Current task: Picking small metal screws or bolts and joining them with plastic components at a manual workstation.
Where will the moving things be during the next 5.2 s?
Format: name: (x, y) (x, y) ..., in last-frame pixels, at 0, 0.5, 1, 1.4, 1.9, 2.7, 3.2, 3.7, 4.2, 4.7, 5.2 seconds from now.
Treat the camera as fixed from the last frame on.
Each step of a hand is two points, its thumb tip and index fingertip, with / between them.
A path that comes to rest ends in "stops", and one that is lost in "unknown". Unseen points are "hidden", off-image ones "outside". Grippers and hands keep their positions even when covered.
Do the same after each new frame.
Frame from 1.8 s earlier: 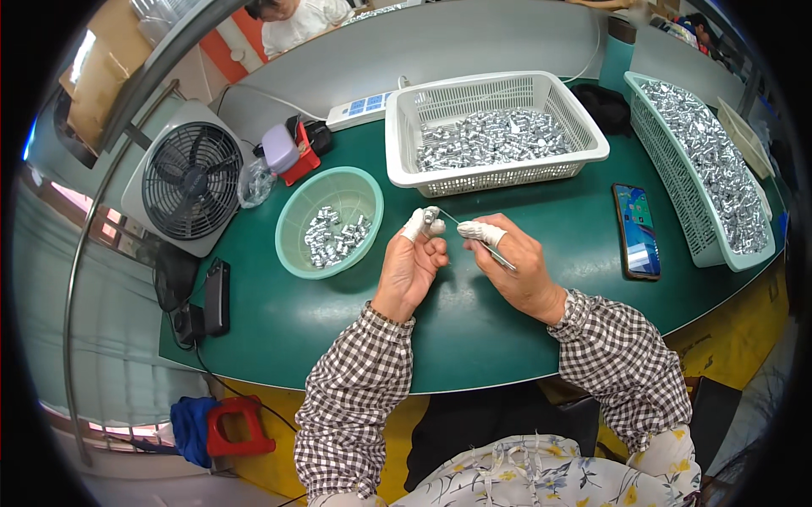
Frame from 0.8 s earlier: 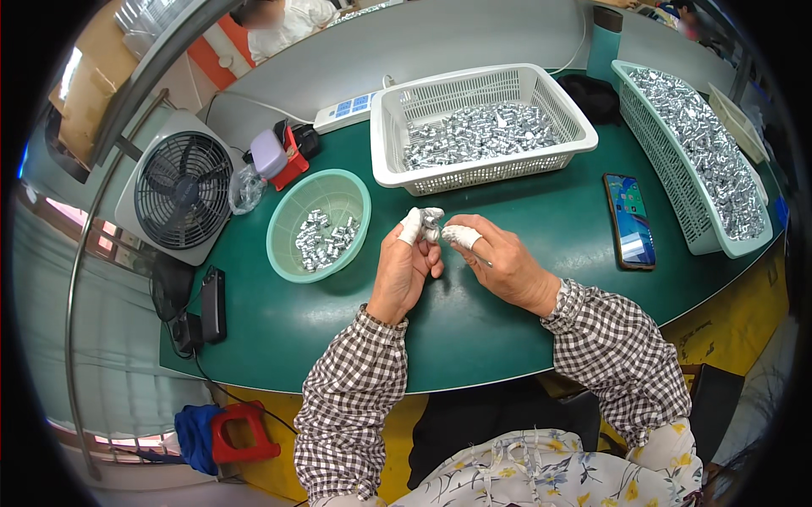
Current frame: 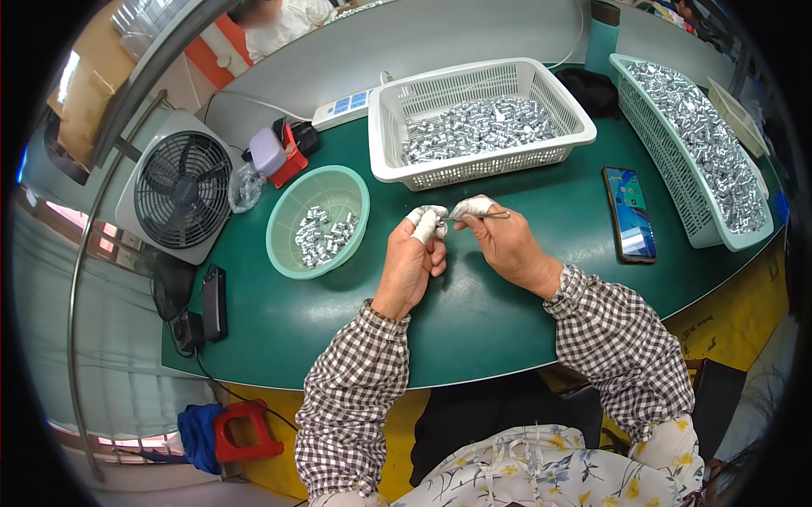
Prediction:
thin metal needle file: (475, 217) (486, 198) (492, 180) hidden hidden (472, 214) (482, 233) (463, 235) (452, 241) (445, 231) (462, 212)
small silver metal part: (439, 221) (423, 217) (407, 221) hidden hidden (417, 218) (433, 221) (437, 227) hidden hidden hidden
left hand: (431, 217)/(443, 216) (422, 212)/(433, 212) (427, 215)/(423, 214) (464, 206)/(448, 206) (464, 206)/(454, 199) (406, 219)/(421, 209) (421, 218)/(438, 213) (424, 221)/(439, 226) (418, 221)/(432, 226) (424, 217)/(436, 221) (436, 208)/(438, 213)
right hand: (464, 219)/(459, 219) (473, 206)/(465, 209) (484, 182)/(481, 189) (486, 176)/(490, 183) (483, 180)/(488, 183) (465, 220)/(465, 207) (469, 234)/(466, 224) (455, 241)/(455, 225) (450, 243)/(449, 229) (454, 236)/(452, 227) (479, 185)/(485, 188)

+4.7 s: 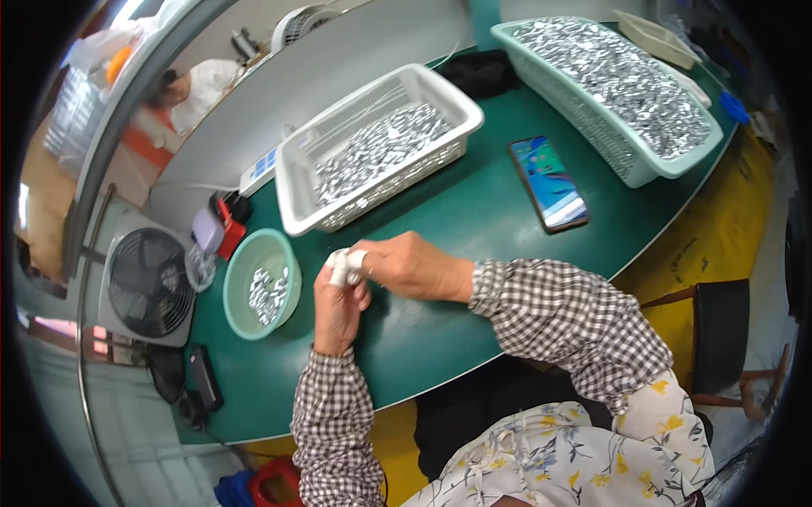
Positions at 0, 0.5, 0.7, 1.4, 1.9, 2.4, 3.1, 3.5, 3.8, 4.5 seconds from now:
thin metal needle file: (354, 266) (364, 244) (367, 235) (381, 205) (381, 241) (387, 245) (379, 253) (374, 259) (381, 263) (388, 255)
small silver metal part: hidden hidden hidden (340, 239) (346, 252) (360, 252) (361, 252) (358, 252) (355, 252) (350, 252)
left hand: (340, 256)/(354, 256) (350, 244)/(356, 247) (364, 229)/(356, 231) (331, 238)/(342, 234) (359, 256)/(352, 245) (370, 258)/(364, 246) (370, 262)/(360, 250) (368, 262)/(360, 249) (369, 261)/(359, 247) (334, 253)/(351, 243)
right hand: (363, 268)/(359, 261) (380, 211)/(389, 210) (384, 201)/(394, 202) (382, 210)/(385, 208) (377, 244)/(375, 239) (379, 248)/(376, 246) (375, 257)/(371, 250) stops

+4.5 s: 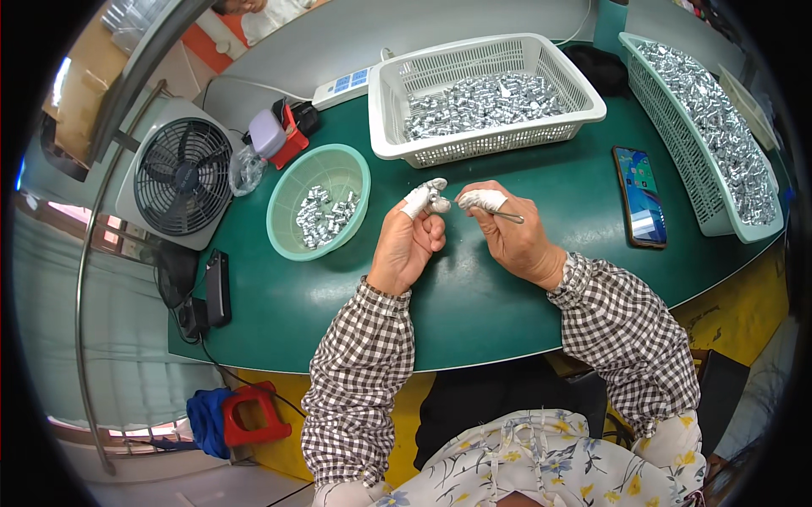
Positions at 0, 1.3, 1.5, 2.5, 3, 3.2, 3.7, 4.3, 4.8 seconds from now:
thin metal needle file: (486, 210) (509, 153) (510, 149) hidden hidden hidden (520, 161) (511, 205) (502, 205)
left hand: (417, 191)/(437, 187) (440, 182)/(439, 183) (458, 177)/(443, 169) (422, 111)/(414, 109) (339, 191)/(340, 185) (336, 186)/(337, 182) (443, 186)/(450, 172) (455, 209)/(459, 191) (454, 209)/(461, 190)
right hand: (472, 207)/(470, 202) (498, 157)/(501, 163) (499, 155)/(502, 157) (510, 153)/(506, 158) (512, 155)/(505, 161) (509, 158)/(503, 162) (508, 166)/(499, 168) (491, 203)/(480, 198) (487, 202)/(476, 198)

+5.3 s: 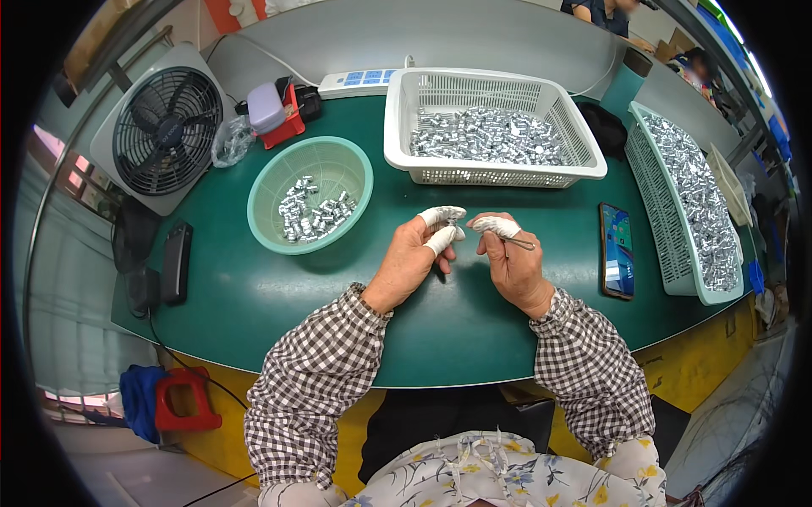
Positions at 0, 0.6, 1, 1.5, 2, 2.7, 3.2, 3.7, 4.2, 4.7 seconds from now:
thin metal needle file: (497, 236) (481, 248) (471, 257) (461, 254) (466, 257) (439, 238) (446, 240) stops
small silver metal part: (453, 223) (443, 219) (445, 218) (444, 219) (444, 218) (418, 207) (426, 212) stops
left hand: (452, 233)/(462, 217) (441, 226)/(448, 209) (440, 222)/(445, 206) (434, 215)/(459, 215) (431, 216)/(456, 211) (411, 194)/(433, 202) (420, 201)/(438, 212) stops
right hand: (486, 232)/(478, 226) (473, 240)/(468, 233) (466, 252)/(458, 247) (464, 262)/(451, 254) (462, 269)/(451, 261) (478, 260)/(477, 220) unknown

